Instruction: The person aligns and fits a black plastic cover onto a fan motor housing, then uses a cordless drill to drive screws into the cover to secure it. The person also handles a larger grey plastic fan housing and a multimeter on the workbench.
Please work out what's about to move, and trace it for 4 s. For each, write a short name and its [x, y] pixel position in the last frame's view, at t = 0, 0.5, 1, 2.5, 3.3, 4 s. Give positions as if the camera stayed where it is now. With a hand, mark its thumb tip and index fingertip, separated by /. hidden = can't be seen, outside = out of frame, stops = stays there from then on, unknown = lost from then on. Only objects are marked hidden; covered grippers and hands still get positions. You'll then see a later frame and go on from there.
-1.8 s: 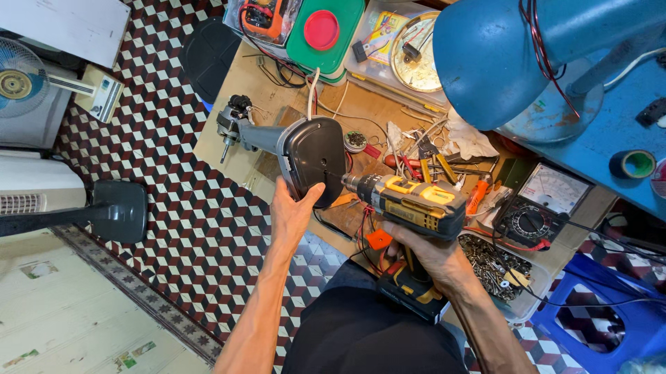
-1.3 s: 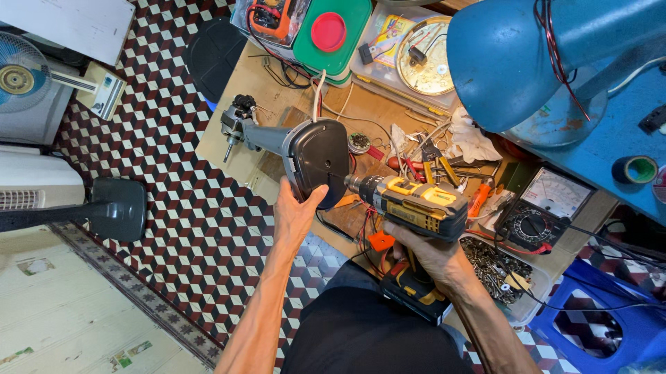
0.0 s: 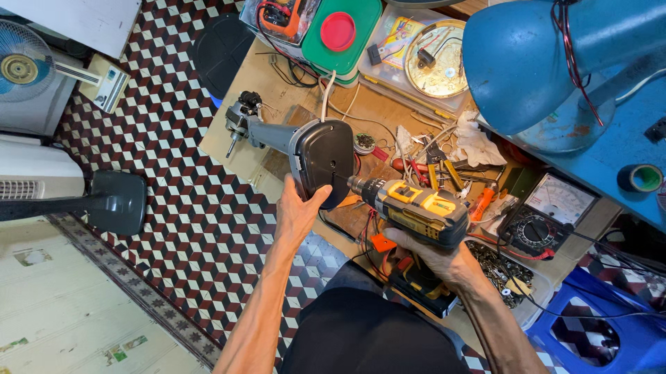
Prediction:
yellow and black cordless drill: [418, 216] [420, 220] [419, 219] [494, 257] outside [495, 296]
left hand: [328, 188]/[309, 186] [328, 189]/[309, 187] [329, 188]/[309, 186] [332, 186]/[317, 178] [340, 216]/[324, 199] [332, 179]/[318, 169]
right hand: [389, 236]/[392, 227] [391, 239]/[396, 226] [391, 236]/[395, 224] [457, 253]/[455, 245] outside/[500, 357] [490, 277]/[479, 257]

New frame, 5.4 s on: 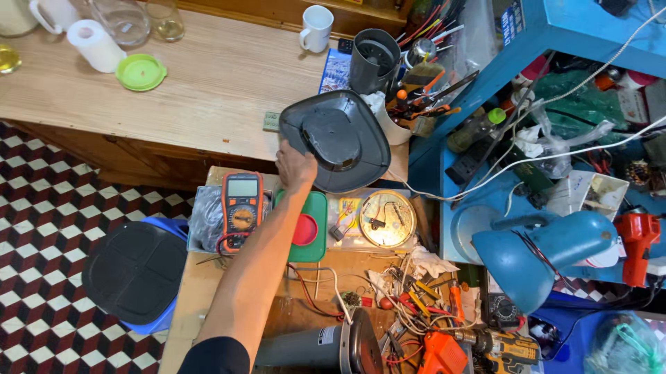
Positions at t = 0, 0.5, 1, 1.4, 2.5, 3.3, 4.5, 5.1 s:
grey fan column with motor and black bottom cover: [323, 348] [323, 348] [323, 348] [323, 348] [287, 319] [258, 332] hidden hidden
large grey plastic fan base: [335, 140] [332, 135] [349, 338] [414, 343] [379, 354] [342, 363] outside outside
left hand: [312, 155]/[290, 143] [297, 161]/[292, 156] outside/[283, 336] outside/[387, 359] [316, 342]/[321, 325] [314, 361]/[322, 321] outside/[156, 342] outside/[158, 344]

